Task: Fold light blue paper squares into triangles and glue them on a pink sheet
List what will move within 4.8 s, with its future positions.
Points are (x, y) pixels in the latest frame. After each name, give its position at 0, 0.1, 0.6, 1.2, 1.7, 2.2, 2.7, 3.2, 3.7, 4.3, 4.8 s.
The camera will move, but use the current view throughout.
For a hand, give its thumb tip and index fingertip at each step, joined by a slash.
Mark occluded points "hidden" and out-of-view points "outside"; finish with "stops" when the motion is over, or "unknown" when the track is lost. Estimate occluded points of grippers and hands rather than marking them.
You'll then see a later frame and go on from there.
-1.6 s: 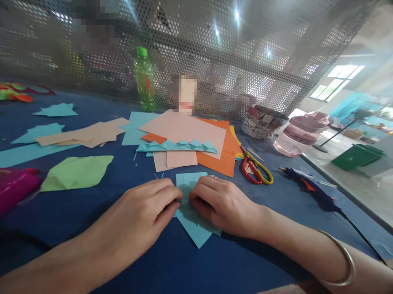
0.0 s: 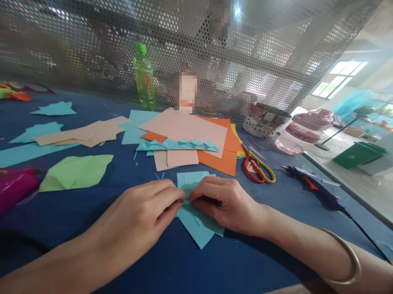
small folded light blue paper: (187, 198) (187, 199) (187, 200) (186, 205) (187, 206) (188, 206) (188, 205) (186, 203) (187, 205) (193, 205) (193, 207)
left hand: (177, 198)/(184, 204) (178, 199)/(184, 204) (177, 198)/(181, 210) (165, 209)/(178, 221) (171, 211)/(179, 219) (171, 212)/(180, 218) (161, 218)/(178, 218) (164, 227)/(185, 217) (174, 231)/(184, 220) (174, 233)/(192, 220) (190, 226)/(190, 222)
right hand: (195, 199)/(190, 205) (195, 200)/(191, 206) (197, 200)/(192, 207) (201, 203)/(192, 215) (201, 205)/(197, 215) (201, 205)/(196, 215) (204, 210)/(200, 220) (202, 218)/(202, 224) (203, 218)/(209, 228) (210, 216)/(214, 228) (206, 217)/(208, 226)

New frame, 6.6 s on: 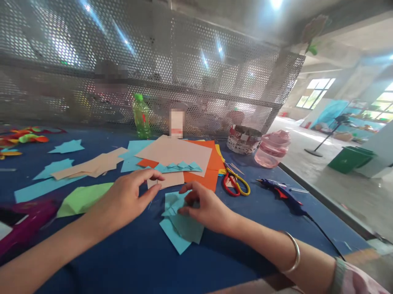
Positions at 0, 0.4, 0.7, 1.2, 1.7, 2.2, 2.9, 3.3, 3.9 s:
strip of light blue paper triangles: (174, 167) (174, 168) (175, 167) (170, 166) (151, 182) (146, 183) (143, 183) (143, 182) (144, 185)
dark blue hot glue gun: (283, 194) (283, 194) (283, 194) (283, 194) (283, 194) (283, 194) (283, 190) (283, 189) (254, 160)
left hand: (161, 184)/(163, 182) (191, 161)/(189, 156) (193, 164)/(192, 161) (188, 166)/(186, 161) (166, 183)/(163, 186) (165, 189)/(163, 188) (164, 185)/(161, 191) (164, 184)/(160, 194) (169, 187)/(155, 196)
right hand: (180, 215)/(180, 197) (180, 215)/(179, 195) (183, 214)/(179, 194) (190, 205)/(182, 188) (189, 208)/(181, 190) (203, 191)/(198, 187) (281, 182)/(293, 195) (281, 195)/(294, 203) (250, 169)/(258, 180)

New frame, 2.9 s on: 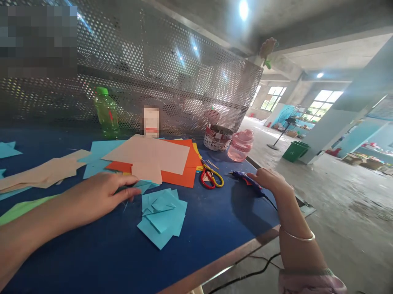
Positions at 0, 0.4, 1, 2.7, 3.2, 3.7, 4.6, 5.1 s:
strip of light blue paper triangles: (114, 189) (113, 188) (109, 192) hidden (95, 198) stops
dark blue hot glue gun: (249, 180) (249, 179) (223, 157) (183, 181) (182, 183) (182, 182) (184, 182) (194, 177)
left hand: (140, 188)/(136, 195) (140, 187)/(135, 198) (145, 189)/(130, 200) unknown
right hand: (248, 174)/(256, 184) (248, 184)/(257, 190) (221, 164)/(228, 174) (182, 194)/(187, 198) (182, 196)/(190, 200) (183, 195)/(189, 199) (186, 193)/(189, 196) (193, 190)/(194, 189)

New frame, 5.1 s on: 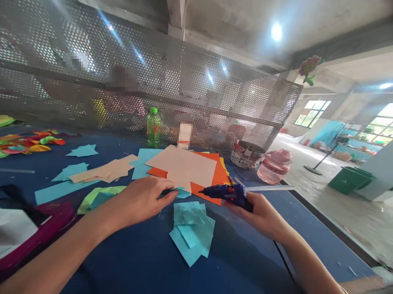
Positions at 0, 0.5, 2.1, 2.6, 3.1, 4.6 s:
small folded light blue paper: (189, 216) (189, 216) (193, 214) (199, 196) (196, 200) (195, 202)
strip of light blue paper triangles: (145, 195) (142, 195) hidden (143, 198) (144, 200) (140, 204)
dark blue hot glue gun: (229, 194) (297, 205) (293, 214) stops
left hand: (177, 192)/(164, 202) (178, 192)/(173, 197) unknown
right hand: (227, 207)/(225, 205) (294, 209)/(299, 221) (199, 218)/(200, 214) (201, 198)/(201, 198) (200, 200)/(201, 201) (201, 203)/(199, 206)

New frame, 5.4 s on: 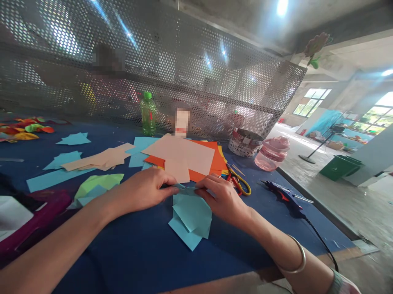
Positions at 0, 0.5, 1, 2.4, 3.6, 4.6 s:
small folded light blue paper: (192, 188) (192, 193) (198, 197) (194, 202) stops
strip of light blue paper triangles: (136, 190) (138, 193) (140, 195) (141, 201) (144, 198) (143, 198)
left hand: (180, 190)/(165, 199) (181, 195)/(169, 205) (184, 197)/(169, 207) (178, 204)/(180, 209) stops
right hand: (198, 190)/(196, 194) (189, 202)/(188, 190) (191, 201)/(190, 200) (193, 205)/(189, 207) stops

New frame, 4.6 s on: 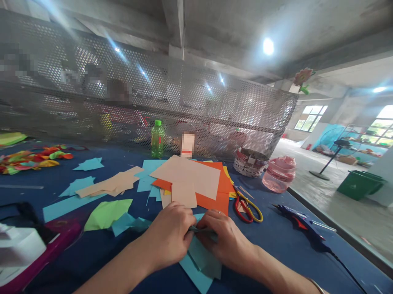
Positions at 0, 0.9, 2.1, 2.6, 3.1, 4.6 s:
strip of light blue paper triangles: (152, 226) (151, 227) (155, 224) (155, 223) (156, 222) (157, 215)
left hand: (186, 232)/(188, 238) (186, 231)/(189, 237) (188, 229)/(192, 234) (187, 228)/(192, 235) (190, 229)/(193, 235) (189, 222)/(192, 228)
right hand: (202, 233)/(198, 236) (202, 234)/(197, 234) (204, 234)/(199, 234) (204, 233)/(199, 234) (203, 231)/(199, 234) (199, 233)/(198, 228)

